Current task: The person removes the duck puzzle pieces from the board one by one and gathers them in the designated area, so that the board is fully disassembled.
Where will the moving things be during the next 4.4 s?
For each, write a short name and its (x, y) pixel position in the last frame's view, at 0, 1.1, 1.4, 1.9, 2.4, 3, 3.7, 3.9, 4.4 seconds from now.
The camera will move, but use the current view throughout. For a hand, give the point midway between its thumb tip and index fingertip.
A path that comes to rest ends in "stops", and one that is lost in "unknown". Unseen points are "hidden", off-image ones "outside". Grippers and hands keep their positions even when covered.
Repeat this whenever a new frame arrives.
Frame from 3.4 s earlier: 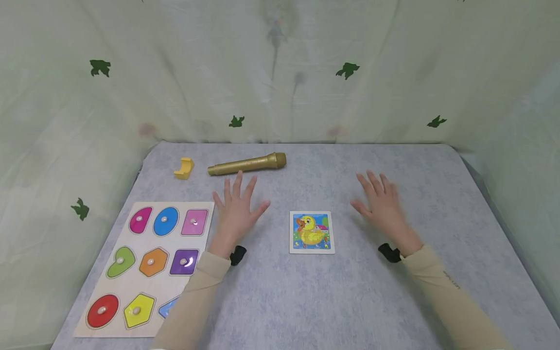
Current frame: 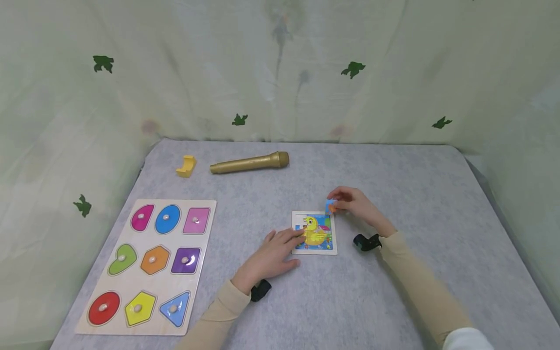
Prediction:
blue puzzle piece with orange duck beak: (331, 206) (348, 211) stops
puzzle piece with yellow duck head: (312, 222) (312, 222) (312, 222) (312, 222) (312, 222) (312, 222) (311, 219) (312, 215) (330, 214)
right hand: (321, 201) (339, 207) (332, 205) (303, 218) (305, 219) (302, 218) (302, 215) (303, 212) (322, 209)

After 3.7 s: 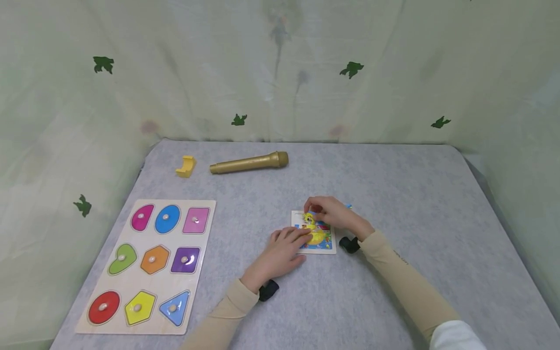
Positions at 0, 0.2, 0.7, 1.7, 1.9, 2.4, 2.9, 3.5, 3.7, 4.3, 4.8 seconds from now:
puzzle piece with yellow duck head: (311, 219) (312, 215) (329, 214) (359, 210) stops
blue and green corner puzzle piece: (324, 220) (324, 220) (324, 220) (324, 220) (324, 220) (324, 220) (326, 221) (325, 221) (325, 221) (344, 209) (381, 204)
left hand: (301, 246) (301, 246) (303, 245) (306, 244) (307, 245) (311, 245) (312, 247) unknown
right hand: (301, 215) (303, 211) (321, 208) (351, 206) (352, 207) (330, 211) (315, 224) (313, 223) (314, 221) (336, 204) (373, 198)

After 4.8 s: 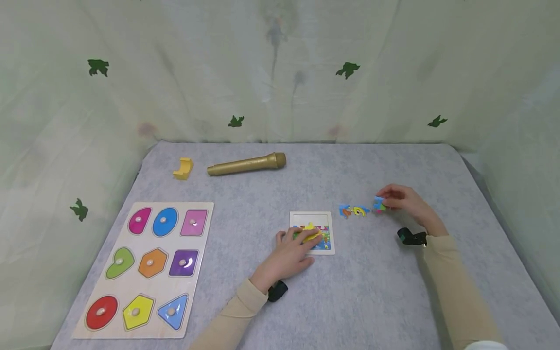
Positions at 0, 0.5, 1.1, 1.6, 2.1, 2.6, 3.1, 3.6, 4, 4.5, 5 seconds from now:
pink and yellow duck tail puzzle piece: (324, 231) (324, 231) (324, 231) (324, 231) (324, 231) (323, 231) (322, 230) (322, 229) (339, 214) (367, 221) (377, 229)
right hand: (371, 198) (369, 206) (366, 208) (342, 212) (320, 228) (316, 229) (315, 229) (315, 227) (331, 209) (357, 215) (369, 223)

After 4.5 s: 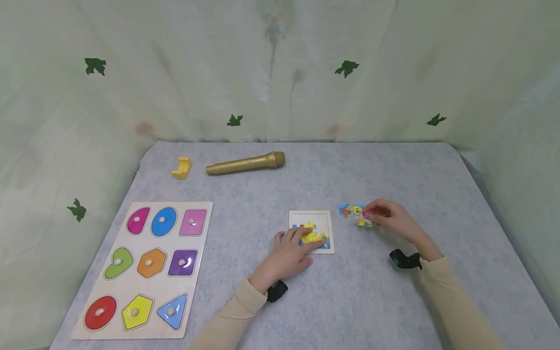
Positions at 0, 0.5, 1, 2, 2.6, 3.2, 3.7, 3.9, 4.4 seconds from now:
pink and yellow duck tail puzzle piece: (366, 220) (376, 228) stops
yellow duck body puzzle piece: (312, 232) (312, 232) (312, 232) (312, 232) (310, 232) (328, 223) (366, 219) (365, 222) (362, 224)
right hand: (357, 214) (368, 222) (370, 222) (310, 228) (303, 227) (322, 218) (358, 211) (358, 214) (353, 218)

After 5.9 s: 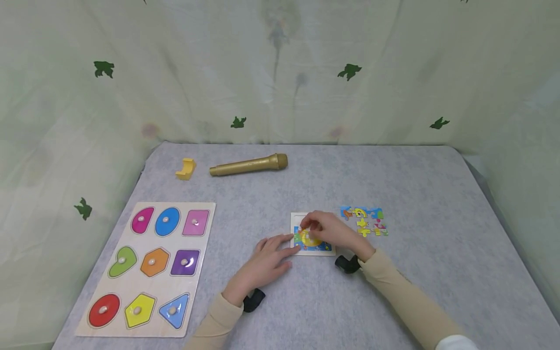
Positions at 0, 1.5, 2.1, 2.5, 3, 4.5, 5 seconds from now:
blue, green and yellow edge puzzle piece: (301, 232) (347, 226) stops
blue corner puzzle piece with yellow patch: (326, 246) (326, 246) (326, 246) (326, 246) (326, 246) (323, 243) (363, 237)
right hand: (297, 231) (340, 222) (340, 222) (342, 215) (339, 224) (317, 241) (354, 230)

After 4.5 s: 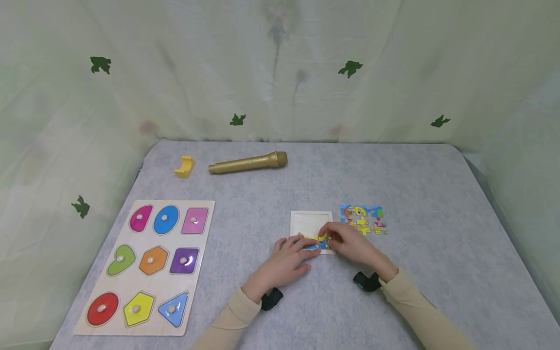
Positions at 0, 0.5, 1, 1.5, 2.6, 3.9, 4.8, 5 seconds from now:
blue corner puzzle piece with yellow patch: (323, 242) (363, 236) (386, 244) stops
puzzle piece with yellow duck belly and water: (312, 244) (312, 244) (312, 244) (312, 244) (312, 242) (361, 240) hidden hidden
left hand: (307, 257) (307, 257) (306, 258) (298, 257) (293, 254) (292, 255) (290, 254) (284, 254)
right hand: (317, 240) (354, 229) (377, 235) (374, 238) (308, 241) (352, 234) (335, 234) (313, 236)

